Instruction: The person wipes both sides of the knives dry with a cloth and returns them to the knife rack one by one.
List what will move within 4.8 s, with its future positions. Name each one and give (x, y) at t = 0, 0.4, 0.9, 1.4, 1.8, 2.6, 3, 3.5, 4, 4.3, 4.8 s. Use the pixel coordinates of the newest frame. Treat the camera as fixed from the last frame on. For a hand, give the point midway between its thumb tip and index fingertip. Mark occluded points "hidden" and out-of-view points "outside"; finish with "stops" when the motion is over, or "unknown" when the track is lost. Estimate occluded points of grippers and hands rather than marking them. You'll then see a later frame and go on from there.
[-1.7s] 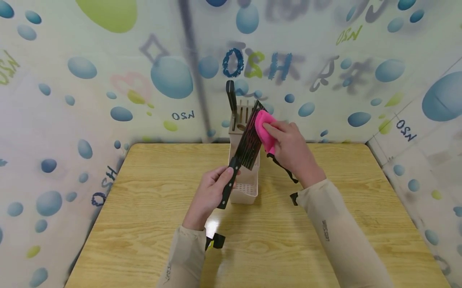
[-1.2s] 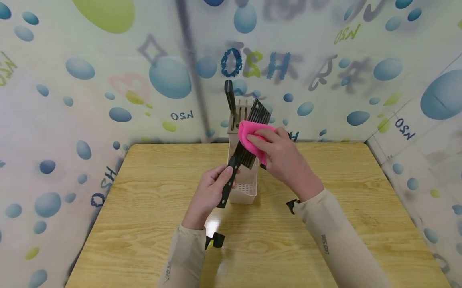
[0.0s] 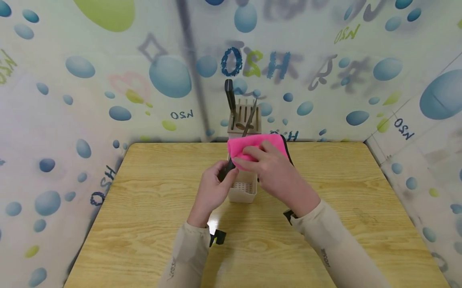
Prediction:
pink cloth with black trim: (258, 149) (260, 148) (263, 144) (262, 149) (261, 152) (253, 154) (259, 149) (259, 151) (266, 145) (269, 141) (273, 140)
right hand: (242, 163) (239, 164) (244, 155) (241, 163) (240, 167) (250, 152) (246, 159) (246, 161) (254, 152) (258, 147) (263, 148)

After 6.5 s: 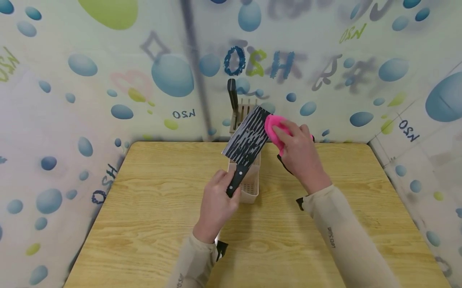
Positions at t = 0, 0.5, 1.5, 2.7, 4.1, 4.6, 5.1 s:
pink cloth with black trim: (279, 131) (275, 139) (265, 159) (282, 129) (272, 143) (265, 149) (264, 151)
right hand: (274, 134) (264, 145) (251, 166) (272, 134) (253, 147) (245, 158) (242, 159)

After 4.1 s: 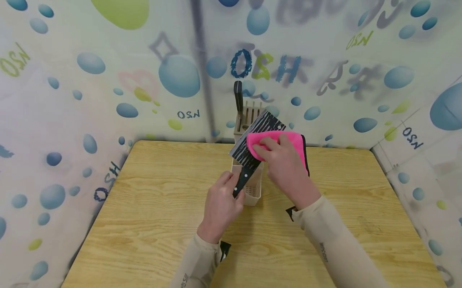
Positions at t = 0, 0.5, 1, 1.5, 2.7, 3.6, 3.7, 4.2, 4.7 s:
pink cloth with black trim: (278, 146) (271, 152) (269, 153) (267, 149) (273, 141) (279, 130) (281, 128) (283, 126) (280, 135)
right hand: (258, 149) (251, 160) (247, 161) (242, 159) (256, 148) (269, 131) (271, 129) (271, 130) (264, 140)

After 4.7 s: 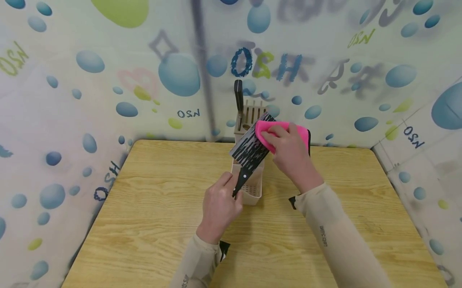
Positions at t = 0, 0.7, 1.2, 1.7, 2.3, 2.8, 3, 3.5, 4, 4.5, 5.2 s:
black cleaver with striped blade: (251, 151) (249, 147) (246, 148) (252, 149) (250, 153) (250, 153) (250, 153) (249, 144) (252, 143) (251, 134) (254, 125)
pink cloth with black trim: (281, 134) (269, 151) (274, 160) (274, 156) (273, 142) (278, 129) (279, 127) (271, 149) (271, 155) (284, 149) (298, 159)
left hand: (235, 181) (234, 180) (234, 178) (236, 180) (235, 181) (234, 180) (235, 180) (238, 174) (242, 176) (238, 171) (235, 161)
right hand: (264, 139) (250, 160) (258, 169) (253, 164) (254, 149) (263, 135) (266, 133) (250, 157) (251, 167) (282, 152) (295, 159)

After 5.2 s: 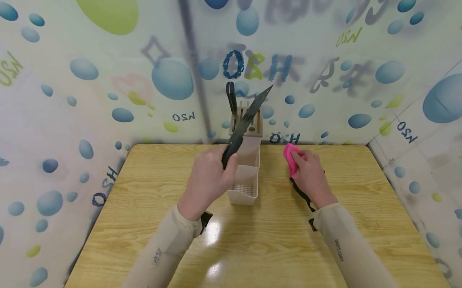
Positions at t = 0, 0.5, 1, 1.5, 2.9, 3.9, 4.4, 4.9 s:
black cleaver with striped blade: (244, 126) (246, 119) (248, 121) (248, 117) (248, 116) (252, 113) (253, 112) (255, 97)
pink cloth with black trim: (292, 158) (294, 168) (294, 175) (299, 173) stops
left hand: (227, 161) (226, 154) (226, 146) (225, 138) (236, 105) (250, 95) (245, 91) (249, 87)
right hand: (289, 158) (289, 166) (281, 162) (258, 160) (250, 162) stops

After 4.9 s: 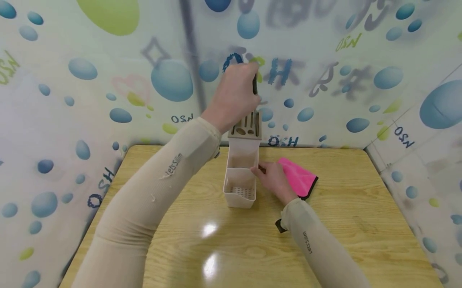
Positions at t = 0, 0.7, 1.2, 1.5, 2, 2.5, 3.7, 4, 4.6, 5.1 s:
black cleaver with striped blade: (256, 100) (257, 99) (258, 101) (258, 103) (259, 107) (260, 110) (260, 114) (260, 116) stops
left hand: (250, 90) (256, 80) (257, 80) (258, 82) (258, 89) (259, 92) (258, 99) (258, 102) stops

